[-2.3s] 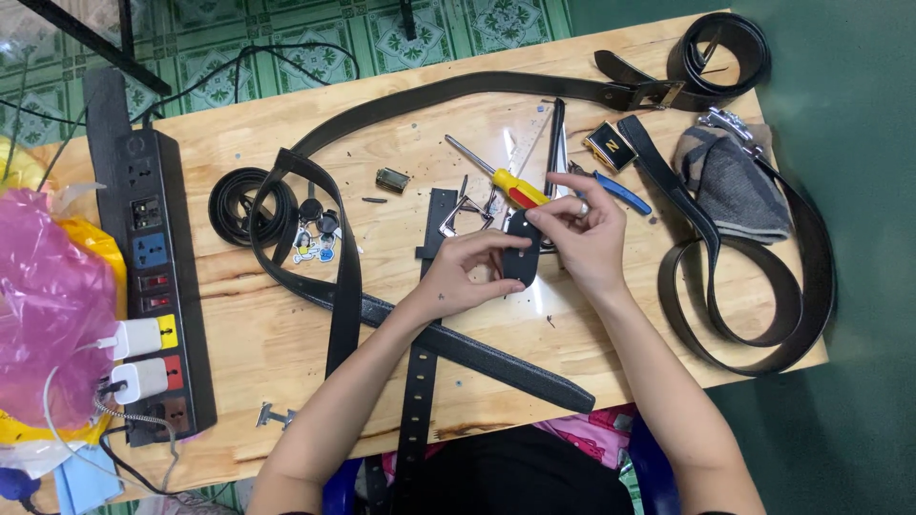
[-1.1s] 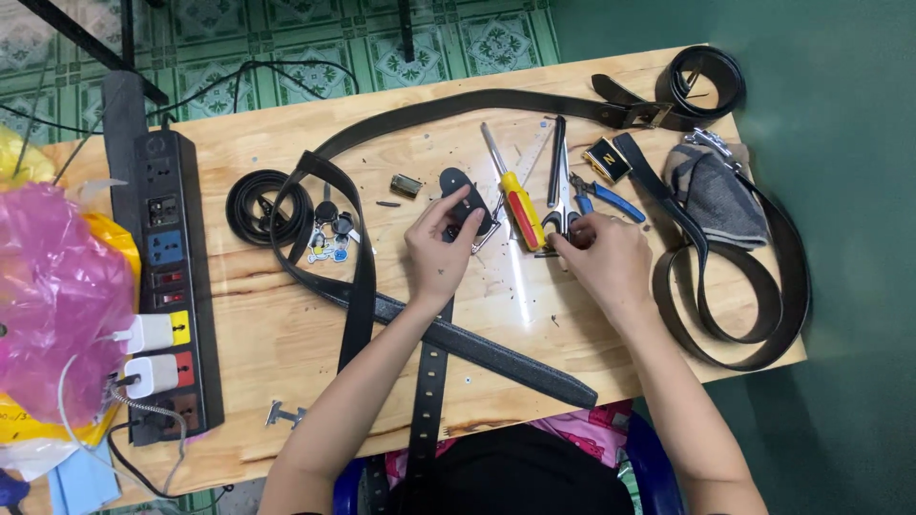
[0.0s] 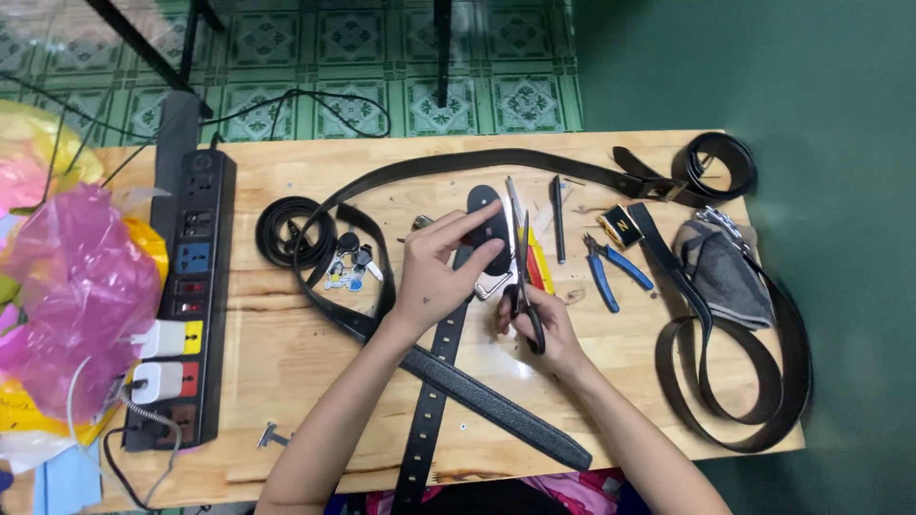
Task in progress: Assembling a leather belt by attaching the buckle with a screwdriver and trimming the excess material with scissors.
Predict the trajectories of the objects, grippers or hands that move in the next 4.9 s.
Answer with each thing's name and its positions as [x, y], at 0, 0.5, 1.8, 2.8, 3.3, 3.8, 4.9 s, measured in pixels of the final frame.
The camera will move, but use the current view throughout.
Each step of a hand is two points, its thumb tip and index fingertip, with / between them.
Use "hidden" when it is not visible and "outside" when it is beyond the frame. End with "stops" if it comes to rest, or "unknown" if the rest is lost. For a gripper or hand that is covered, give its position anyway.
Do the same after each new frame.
black oval leather piece: [488, 229] [507, 230] [514, 239] [514, 239] [515, 240] [516, 239] [522, 248]
black-handled scissors: [521, 267] [532, 268] [532, 273] [532, 271] [531, 271] [535, 272] [539, 273]
left hand: [501, 243]/[496, 206] [519, 251]/[502, 207] [523, 258]/[509, 207] [521, 255]/[504, 205] [523, 255]/[507, 205] [524, 255]/[508, 204] [531, 263]/[517, 212]
right hand: [512, 315]/[496, 309] [524, 315]/[508, 312] [523, 313]/[512, 313] stops

